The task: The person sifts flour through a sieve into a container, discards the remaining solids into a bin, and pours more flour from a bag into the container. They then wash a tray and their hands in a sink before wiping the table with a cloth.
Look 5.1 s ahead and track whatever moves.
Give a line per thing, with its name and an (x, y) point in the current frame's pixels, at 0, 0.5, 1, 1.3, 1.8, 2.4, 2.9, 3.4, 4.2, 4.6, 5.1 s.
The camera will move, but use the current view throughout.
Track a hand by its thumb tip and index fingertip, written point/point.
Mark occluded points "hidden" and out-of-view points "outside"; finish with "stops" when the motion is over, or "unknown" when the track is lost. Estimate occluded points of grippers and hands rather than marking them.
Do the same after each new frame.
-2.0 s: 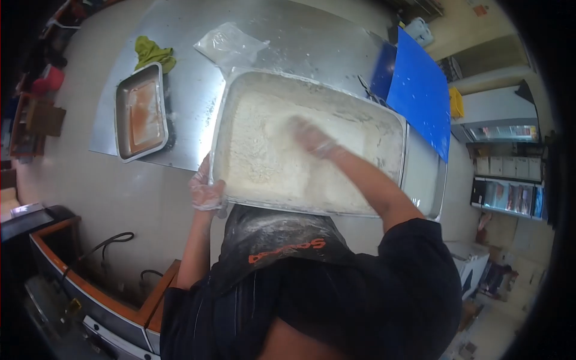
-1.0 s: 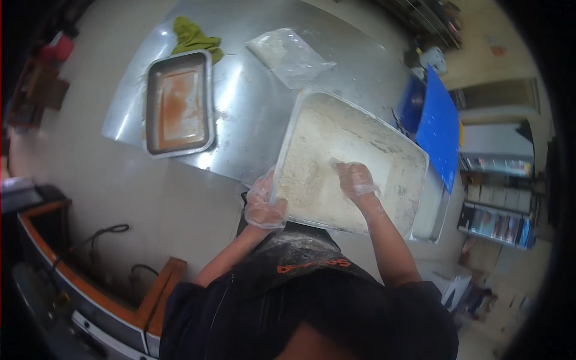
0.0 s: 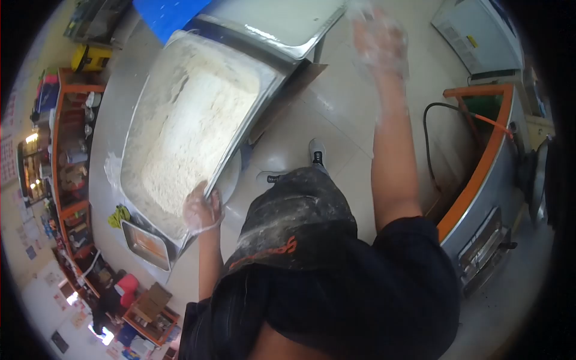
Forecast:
round metal sieve with black handle: hidden hidden hidden hidden (343, 133) (234, 101) (194, 106) stops
large rectangular metal flour tub: (196, 130) (190, 129) (191, 130) (187, 143) stops
left hand: (216, 190)/(204, 184) (214, 187)/(208, 186) (209, 188)/(197, 180) (154, 198)/(148, 187) (149, 177)/(146, 169) (164, 167)/(161, 169) (166, 179)/(167, 181) (175, 191)/(186, 190) (159, 169)/(162, 165) (146, 192)/(145, 187) (150, 192)/(151, 188)
right hand: (348, 28)/(350, 23) (250, 132)/(249, 132) (240, 123)/(244, 123) (271, 91)/(268, 96) (338, 199)/(338, 202) (264, 99)/(276, 78) (169, 169)/(170, 164) (175, 191)/(184, 196) (184, 129)/(185, 124) (164, 167)/(162, 162) (171, 191)/(175, 185)

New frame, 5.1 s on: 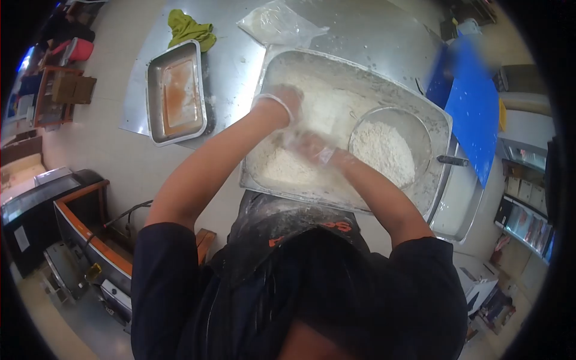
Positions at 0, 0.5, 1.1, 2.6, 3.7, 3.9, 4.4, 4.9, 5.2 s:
round metal sieve with black handle: (390, 148) (390, 148) (390, 148) (390, 148) (390, 148) (390, 148) (400, 165) (370, 133) (359, 129)
left hand: (290, 108)/(291, 104) (294, 156)/(291, 157) (380, 138)/(375, 135) (289, 118)/(292, 110) (305, 150)/(307, 160) (341, 137)/(352, 149) (363, 147)/(366, 138) (339, 112)/(332, 107) (316, 110)/(311, 105)
right hand: (296, 136)/(296, 130) (315, 149)/(310, 154) (405, 136)/(399, 130) (337, 145)/(338, 142) (317, 145)/(307, 150) (354, 135)/(341, 136) (438, 174)/(445, 176) (414, 146)/(420, 138) (392, 191)/(395, 191)

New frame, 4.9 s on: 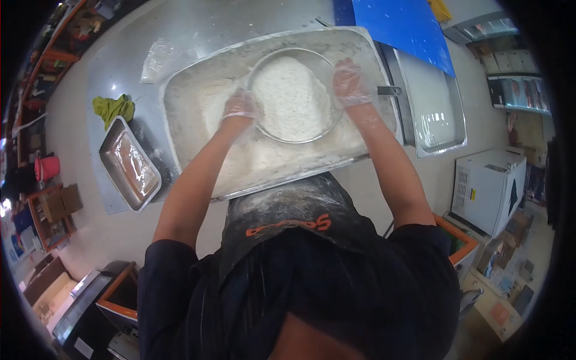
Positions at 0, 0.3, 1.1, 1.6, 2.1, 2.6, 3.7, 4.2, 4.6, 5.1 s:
round metal sieve with black handle: (295, 95) (280, 98) (264, 105) (264, 105) (264, 105) (264, 105) (264, 105) (264, 105) (303, 103) (285, 100)
left hand: (253, 97)/(248, 96) (231, 109)/(228, 107) (260, 177)/(264, 161) (257, 173)/(263, 157) (238, 118)/(241, 114) (206, 163)/(205, 143) (247, 168)/(246, 155) (288, 107)/(282, 87) (264, 116)/(253, 106) (192, 138)/(179, 122)
right hand: (346, 79)/(346, 68) (350, 135)/(354, 132) (291, 172)/(286, 169) (314, 158)/(305, 154) (298, 93)/(297, 97) (233, 138)/(228, 132) (240, 164)/(237, 150) (324, 90)/(321, 83) (341, 78)/(341, 67) (331, 60)/(328, 50)

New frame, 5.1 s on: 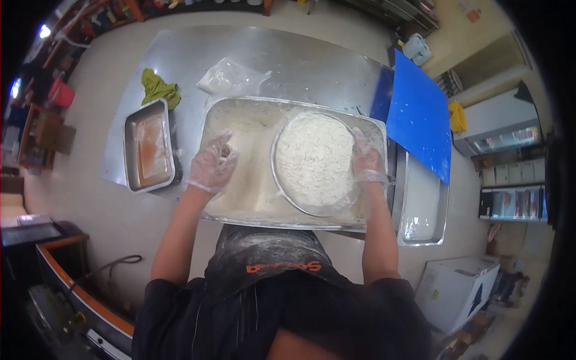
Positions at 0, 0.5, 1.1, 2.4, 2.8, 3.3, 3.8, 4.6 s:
round metal sieve with black handle: (318, 164) (304, 158) (294, 163) (330, 162) (300, 156) (265, 158) (280, 170) (300, 154)
left hand: (237, 157)/(232, 139) (209, 182)/(208, 164) (207, 179)/(206, 164) (208, 182)/(208, 168) (202, 180)/(203, 166) (195, 183)/(197, 172) (200, 182)/(203, 170) (203, 180)/(205, 169)
right hand: (359, 146)/(360, 138) (342, 136)/(336, 126) (327, 135)/(327, 121) (368, 146)/(368, 135) (331, 129)/(331, 115) (297, 125)/(292, 111) (307, 130)/(301, 115) (337, 138)/(335, 125)

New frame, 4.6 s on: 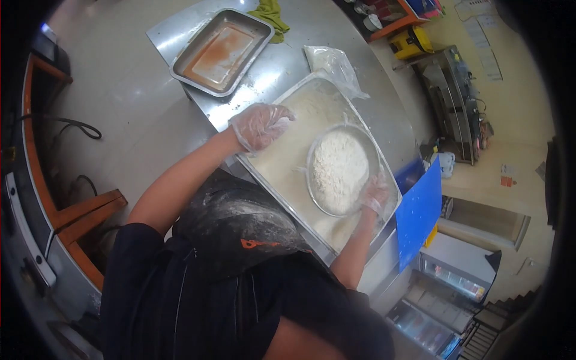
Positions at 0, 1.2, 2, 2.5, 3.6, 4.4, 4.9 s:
round metal sieve with black handle: (343, 170) (350, 208) (354, 190) (348, 186) (336, 174) (347, 189) (341, 179)
left hand: (282, 127)/(291, 119) (289, 126)/(294, 118) (338, 148)/(342, 141) (330, 140)/(338, 130) (330, 149)/(334, 139) (333, 142)/(335, 138) (310, 126)/(307, 109)
right hand: (369, 181)/(375, 171) (382, 223)/(382, 221) (378, 194)/(377, 196) (373, 192)/(370, 191) (371, 199)/(370, 201) (373, 198)/(371, 199) (367, 198)/(369, 197)

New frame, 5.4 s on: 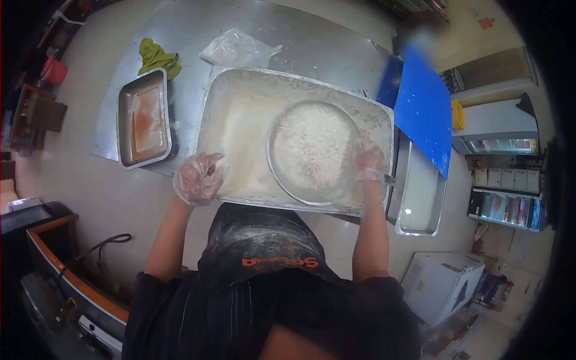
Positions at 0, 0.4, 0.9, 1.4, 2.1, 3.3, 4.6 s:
round metal sieve with black handle: (316, 153) (320, 153) (351, 147) (357, 142) (369, 161) (302, 130) (299, 138)
left hand: (221, 171)/(220, 158) (221, 172)/(220, 159) (220, 174)/(215, 162) (219, 173)/(214, 162) (220, 172)/(214, 162) (198, 166)/(194, 140) (218, 174)/(212, 146)
right hand: (362, 144)/(367, 137) (368, 145)/(372, 141) (375, 138)/(381, 131) (384, 150)/(389, 142) (399, 157)/(405, 146) (337, 118)/(342, 108) (335, 128)/(341, 120)

